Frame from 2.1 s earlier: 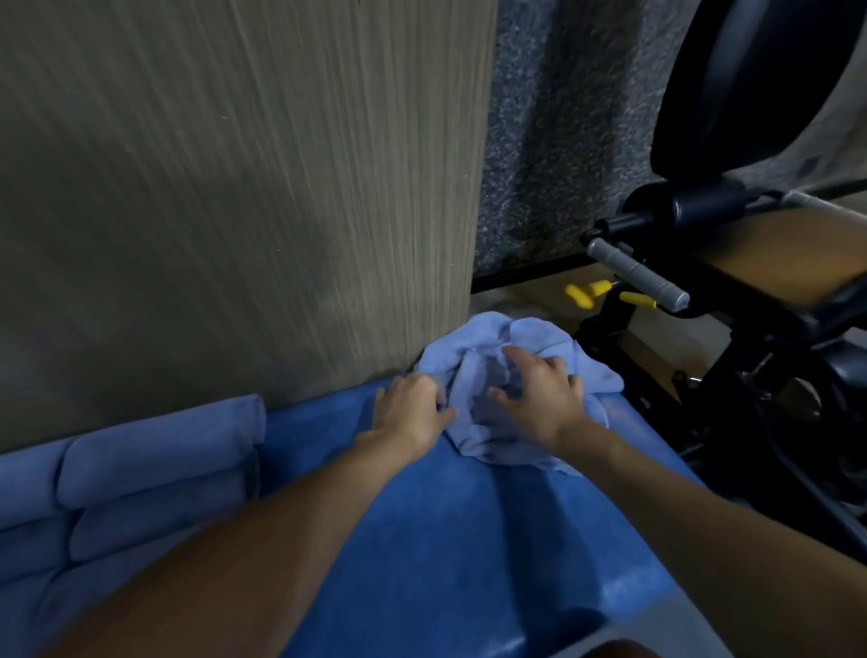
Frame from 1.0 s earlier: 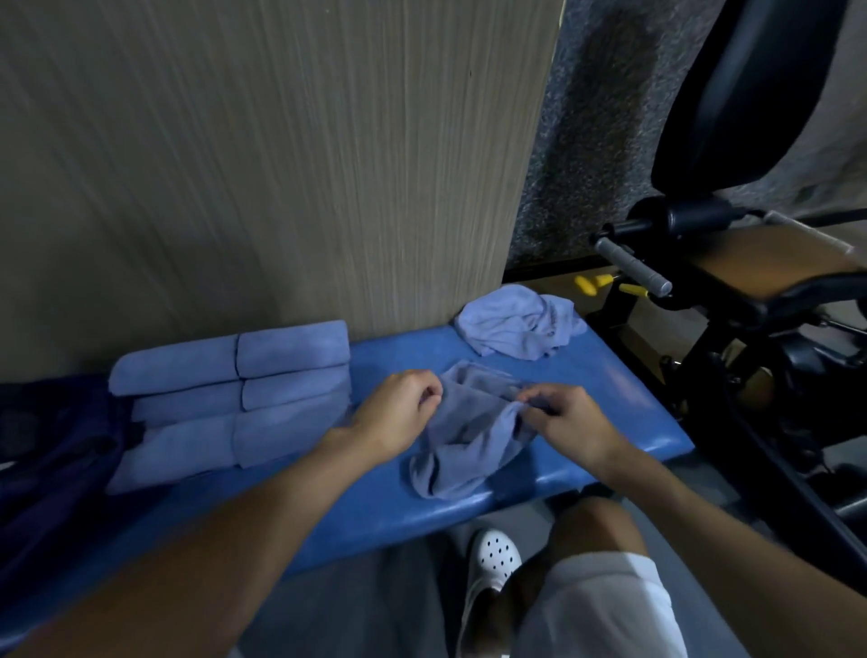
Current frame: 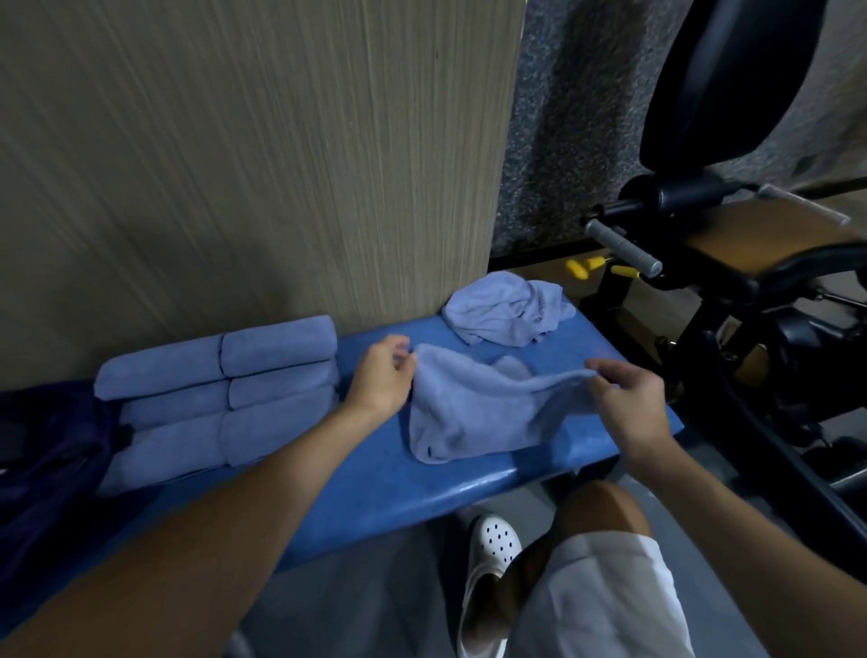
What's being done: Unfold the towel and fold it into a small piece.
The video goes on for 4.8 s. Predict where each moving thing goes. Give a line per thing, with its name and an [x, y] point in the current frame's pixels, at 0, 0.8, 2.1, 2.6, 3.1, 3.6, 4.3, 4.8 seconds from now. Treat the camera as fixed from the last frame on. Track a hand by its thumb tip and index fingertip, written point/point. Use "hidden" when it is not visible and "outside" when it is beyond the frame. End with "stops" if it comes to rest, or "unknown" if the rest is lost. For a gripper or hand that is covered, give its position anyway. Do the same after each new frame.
plain blue towel: [485, 404] [485, 408] [400, 398] [401, 389] [410, 388] [418, 353] [444, 335] [456, 269]
left hand: [409, 358]/[407, 348] [398, 394]/[395, 394] [278, 273]/[278, 271] [263, 303]/[275, 253] [265, 279]/[262, 264] [269, 261]/[252, 251] [289, 231]/[282, 239] [324, 202]/[315, 187]
right hand: [595, 372]/[587, 360] [574, 389]/[569, 380] [546, 329]/[541, 290] [558, 291]/[556, 278] [550, 288]/[556, 251] [598, 242]/[581, 238] [613, 219]/[621, 237] [630, 194]/[633, 198]

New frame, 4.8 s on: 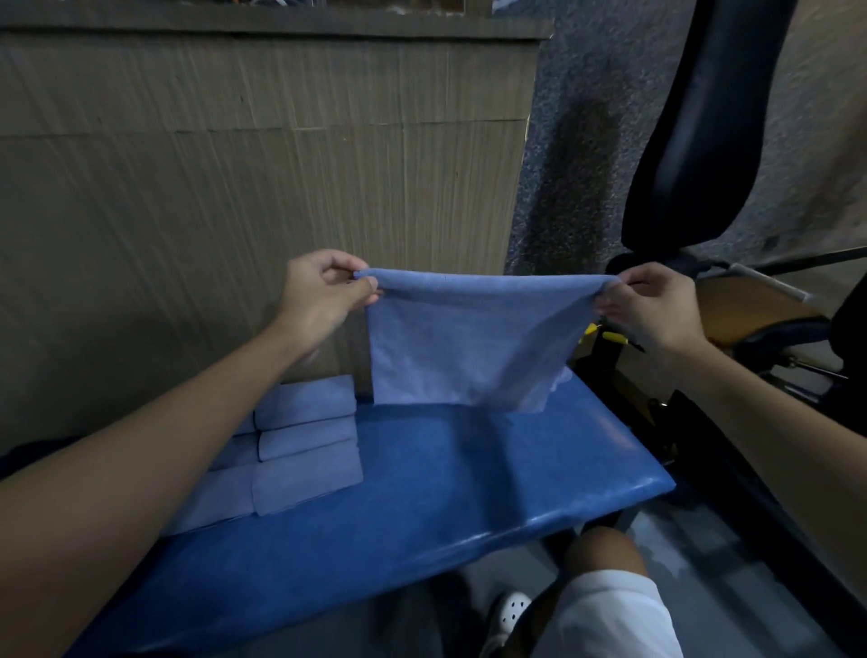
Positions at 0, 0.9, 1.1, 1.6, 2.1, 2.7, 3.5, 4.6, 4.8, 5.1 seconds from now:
plain blue towel: [474, 339] [452, 504] [454, 505] [454, 503] [451, 501] [453, 495] [476, 460] [476, 401] [493, 394] [497, 379]
left hand: [370, 285]/[366, 275] [390, 519]/[373, 531] [398, 496]/[385, 507] [408, 438]/[397, 426] [404, 438]/[395, 432] [391, 418]/[380, 421] [386, 374]/[385, 373] [359, 301]/[363, 293] [365, 297]/[373, 286] [364, 296]/[372, 282]
right hand: [611, 283]/[614, 287] [522, 491]/[517, 492] [523, 479]/[520, 490] [526, 438]/[539, 433] [513, 437]/[528, 454] [516, 443]/[521, 451] [597, 373]/[589, 393] [627, 309]/[625, 324] [640, 292]/[643, 310] [649, 279]/[653, 295]

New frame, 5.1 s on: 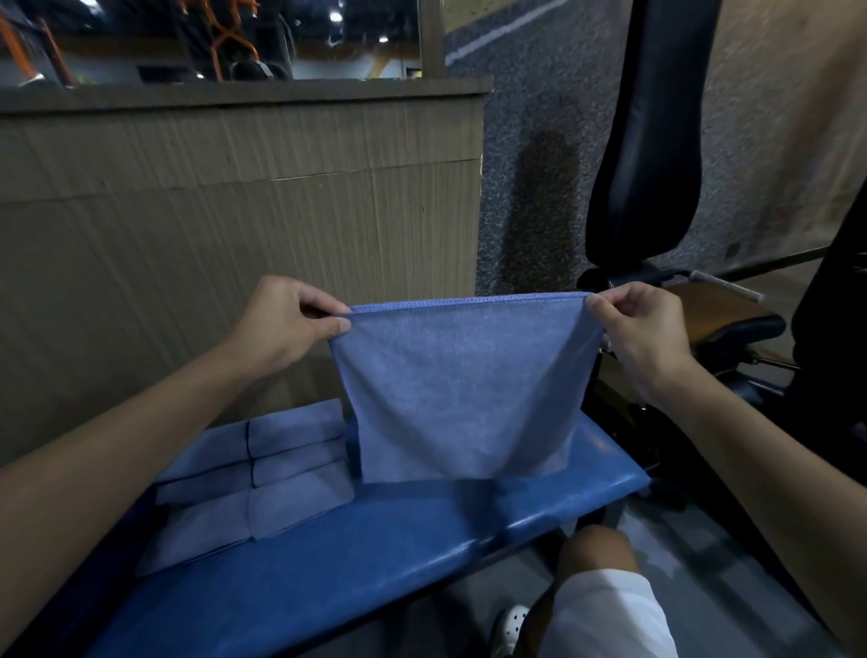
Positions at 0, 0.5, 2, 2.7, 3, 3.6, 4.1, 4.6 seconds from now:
plain blue towel: [465, 389] [467, 398] [481, 429] [467, 354] [461, 475] [467, 498] [464, 493] [461, 490]
left hand: [343, 324]/[349, 312] [342, 329]/[346, 315] [372, 378]/[372, 375] [360, 336]/[366, 331] [371, 502]/[376, 502] [368, 512]/[373, 514] [375, 463]/[378, 468] [373, 453]/[375, 460]
right hand: [589, 293]/[592, 306] [594, 291]/[599, 302] [597, 334]/[586, 348] [578, 310]/[567, 316] [584, 488]/[574, 495] [582, 495]/[572, 503] [547, 449]/[543, 459] [531, 435]/[529, 442]

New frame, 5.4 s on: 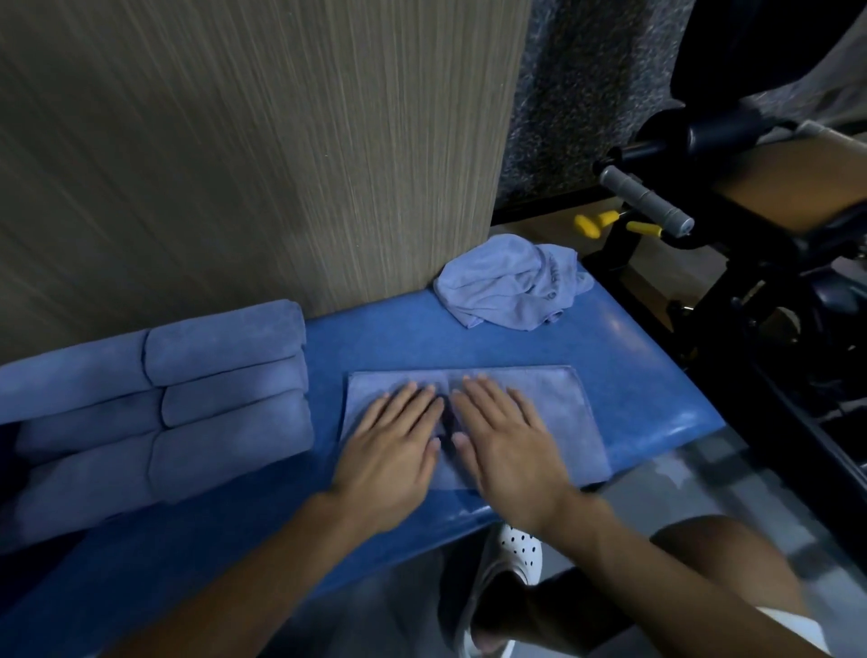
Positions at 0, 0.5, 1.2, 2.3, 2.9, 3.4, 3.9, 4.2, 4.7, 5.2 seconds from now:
plain blue towel: [467, 425] [467, 425] [467, 425] [470, 453] [431, 466] [435, 456] [438, 450] [435, 463] [435, 475] [435, 481]
left hand: [432, 436]/[433, 403] [431, 447]/[422, 388] [446, 416]/[440, 363] [473, 451]/[478, 408] [419, 364]/[388, 352] [427, 365]/[406, 362] [414, 355]/[420, 338] [405, 365]/[417, 346] [374, 387]/[404, 392] [435, 410]/[454, 371]
right hand: [460, 431]/[462, 400] [520, 411]/[529, 379] [515, 389]/[520, 349] [503, 423]/[512, 399] [472, 372]/[503, 374] [487, 369]/[503, 358] [485, 360]/[496, 355] [493, 378]/[481, 368] [497, 418]/[484, 413] [479, 394]/[473, 366]

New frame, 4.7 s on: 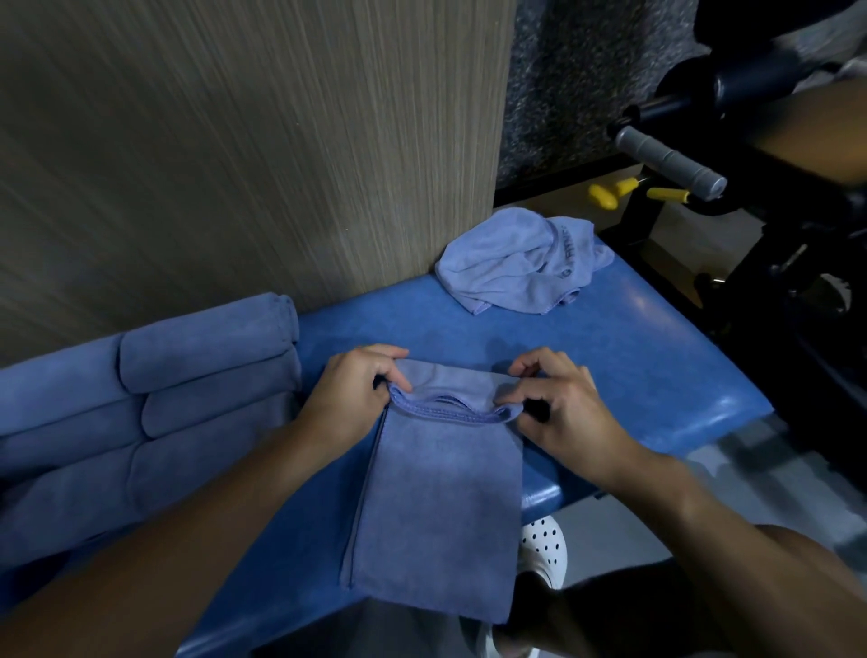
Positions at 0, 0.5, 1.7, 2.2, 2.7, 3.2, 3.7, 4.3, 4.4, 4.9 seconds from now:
plain blue towel: [443, 482] [442, 489] [470, 438] [470, 460] [471, 465] [471, 434] [479, 446] [463, 454] [463, 454] [472, 450]
left hand: [374, 385]/[406, 390] [440, 410]/[460, 365] [429, 366]/[438, 349] [430, 417]/[448, 398] [436, 422]/[471, 384] [439, 409]/[440, 372] [436, 440]/[425, 443] [442, 460]/[463, 408] [439, 457]/[455, 400] [448, 469]/[418, 397]
right hand: [511, 416]/[495, 410] [488, 390]/[482, 359] [523, 370]/[535, 350] [511, 413]/[540, 411] [507, 407]/[490, 373] [506, 410]/[503, 370] [508, 403]/[526, 427] [471, 464]/[484, 415] [480, 470]/[496, 420] [502, 456]/[527, 396]

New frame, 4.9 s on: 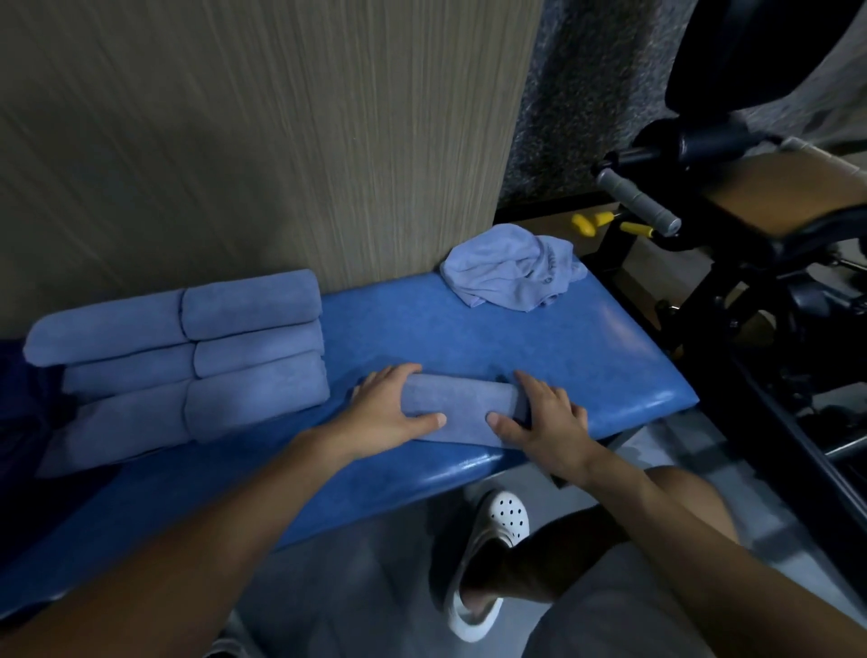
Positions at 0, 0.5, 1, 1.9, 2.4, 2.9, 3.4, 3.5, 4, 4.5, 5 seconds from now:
plain blue towel: [465, 410] [421, 387] [208, 360] [169, 367] [180, 368] [141, 379] stops
blue towel with printed lettering: [511, 269] [511, 269] [511, 269] [511, 269] [511, 269] [511, 269] [511, 269] [518, 266] [506, 304] [454, 328] [453, 358]
left hand: [446, 420]/[423, 366] [385, 390]/[363, 342] [135, 364]/[105, 341] [95, 388]/[92, 365] [100, 381]/[99, 376] [293, 298]/[283, 294] [486, 281]/[475, 256] [486, 294]/[475, 279] [439, 308]/[442, 308] [397, 307]/[400, 310] [408, 342]/[410, 328]
right hand: [489, 411]/[511, 371] [449, 384]/[469, 363] [230, 349]/[248, 347] [170, 354]/[186, 371] [175, 356]/[196, 375] [337, 295]/[358, 319] [519, 294]/[514, 288] [524, 307]/[519, 283] [513, 352]/[495, 322] [511, 337]/[506, 337] [476, 393]/[483, 378]

